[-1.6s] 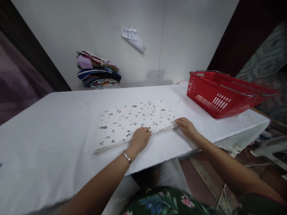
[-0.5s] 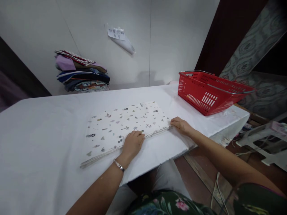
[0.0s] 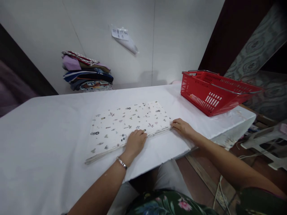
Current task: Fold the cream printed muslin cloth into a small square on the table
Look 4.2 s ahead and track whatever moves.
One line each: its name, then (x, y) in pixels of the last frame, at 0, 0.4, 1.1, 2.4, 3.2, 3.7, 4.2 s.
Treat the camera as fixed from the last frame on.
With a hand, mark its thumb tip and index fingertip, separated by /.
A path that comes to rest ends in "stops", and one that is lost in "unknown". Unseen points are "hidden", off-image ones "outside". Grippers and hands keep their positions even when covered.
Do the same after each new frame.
left hand: (146, 137)/(147, 137) (146, 140)/(147, 137) (141, 141)/(144, 140) (105, 142)/(102, 136) (108, 127)/(104, 122) (112, 116)/(106, 113) (113, 116)/(106, 113)
right hand: (174, 127)/(170, 127) (174, 130)/(170, 128) (175, 128)/(171, 126) (169, 121)/(164, 118) (154, 117)/(155, 111) unknown

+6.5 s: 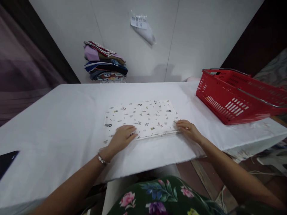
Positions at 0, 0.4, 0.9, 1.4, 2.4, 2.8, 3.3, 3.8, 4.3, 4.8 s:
cream printed muslin cloth: (140, 119) (140, 119) (140, 119) (142, 121) (141, 122) (133, 125) (123, 123) (121, 123) (134, 120) (141, 123)
left hand: (137, 134)/(137, 129) (149, 136)/(149, 135) (149, 136)/(148, 138) (145, 141)/(146, 140) (141, 144)/(144, 141) (127, 123)/(130, 123) (100, 122)/(111, 121) (102, 121)/(110, 121) (103, 121)/(111, 121) (99, 121)/(105, 121)
right hand: (178, 127)/(174, 125) (179, 129)/(175, 128) (182, 132)/(178, 131) (177, 124)/(179, 118) (175, 121)/(175, 122) (154, 108)/(154, 106) (110, 134)/(108, 132) (107, 132)/(104, 130) (159, 102)/(156, 99) (179, 117)/(177, 116)

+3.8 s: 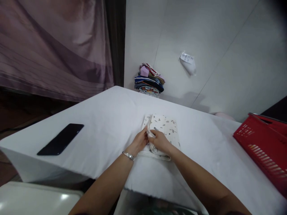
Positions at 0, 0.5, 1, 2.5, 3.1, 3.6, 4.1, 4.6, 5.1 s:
cream printed muslin cloth: (162, 135) (177, 137) (179, 142) (171, 142) (173, 142) (190, 100) (181, 140) (182, 145) (181, 145)
left hand: (148, 126)/(152, 129) (149, 126)/(150, 128) (147, 125)/(148, 126) (150, 118)/(153, 113) (150, 114)/(152, 113) (156, 78)/(158, 78) (143, 143)/(151, 143) (140, 153)/(148, 146) (147, 137)/(142, 137)
right hand: (151, 138)/(147, 135) (212, 132)/(205, 126) (222, 154)/(219, 152) (200, 134)/(194, 125) (205, 132)/(199, 129) (235, 106)/(231, 104) (221, 167)/(211, 164) (222, 181)/(208, 166) (174, 153)/(172, 142)

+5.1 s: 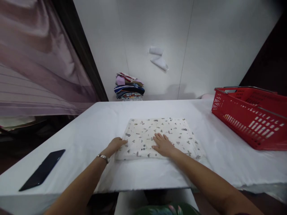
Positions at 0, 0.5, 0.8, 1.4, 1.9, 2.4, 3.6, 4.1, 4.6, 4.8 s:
cream printed muslin cloth: (159, 137) (166, 136) (173, 137) (180, 133) (179, 135) (177, 136) stops
left hand: (126, 141)/(123, 142) (149, 122)/(146, 122) (188, 129)/(185, 130) (188, 136)/(182, 127) (177, 131)/(172, 125) (174, 122)/(170, 117) (177, 148)/(176, 137) (166, 141)/(162, 132) (169, 137)/(162, 133) (166, 139)/(158, 134)
right hand: (152, 146)/(152, 137) (162, 133)/(159, 129) (191, 127)/(183, 126) (192, 133)/(187, 121) (193, 137)/(196, 129) (190, 139)/(188, 129) (180, 124)/(181, 119) (196, 143)/(198, 136) (198, 144)/(199, 140) (200, 146)/(200, 143)

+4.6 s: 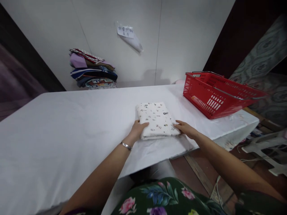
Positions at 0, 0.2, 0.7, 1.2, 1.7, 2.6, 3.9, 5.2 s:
cream printed muslin cloth: (155, 119) (154, 120) (153, 121) (152, 122) (151, 120) (149, 126) (124, 124) (123, 124)
left hand: (148, 123)/(141, 121) (145, 126)/(137, 122) (144, 128)/(137, 123) (145, 127)/(140, 123) (142, 121)/(145, 123) (135, 131)/(136, 128) (122, 140)/(122, 133) (125, 141)/(127, 137)
right hand: (173, 124)/(174, 121) (175, 125)/(174, 124) (173, 134)/(176, 136) (172, 131)/(173, 126) (167, 130)/(170, 121) (167, 129)/(170, 126) (151, 115)/(152, 118) (151, 114)/(152, 117)

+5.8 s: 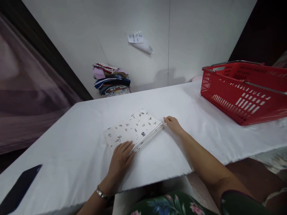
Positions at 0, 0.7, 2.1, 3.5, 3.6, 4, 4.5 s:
cream printed muslin cloth: (134, 130) (135, 131) (134, 133) (130, 137) stops
left hand: (133, 152)/(134, 145) (134, 153)/(135, 145) (133, 156)/(134, 147) (119, 166)/(115, 163) (120, 168)/(116, 165) (126, 165)/(122, 163) (120, 172)/(121, 168)
right hand: (164, 118)/(165, 123) (161, 122)/(163, 125) (163, 126)/(161, 121) (124, 161)/(120, 158) (123, 158)/(120, 156) (124, 157)/(120, 155) (124, 163)/(119, 161)

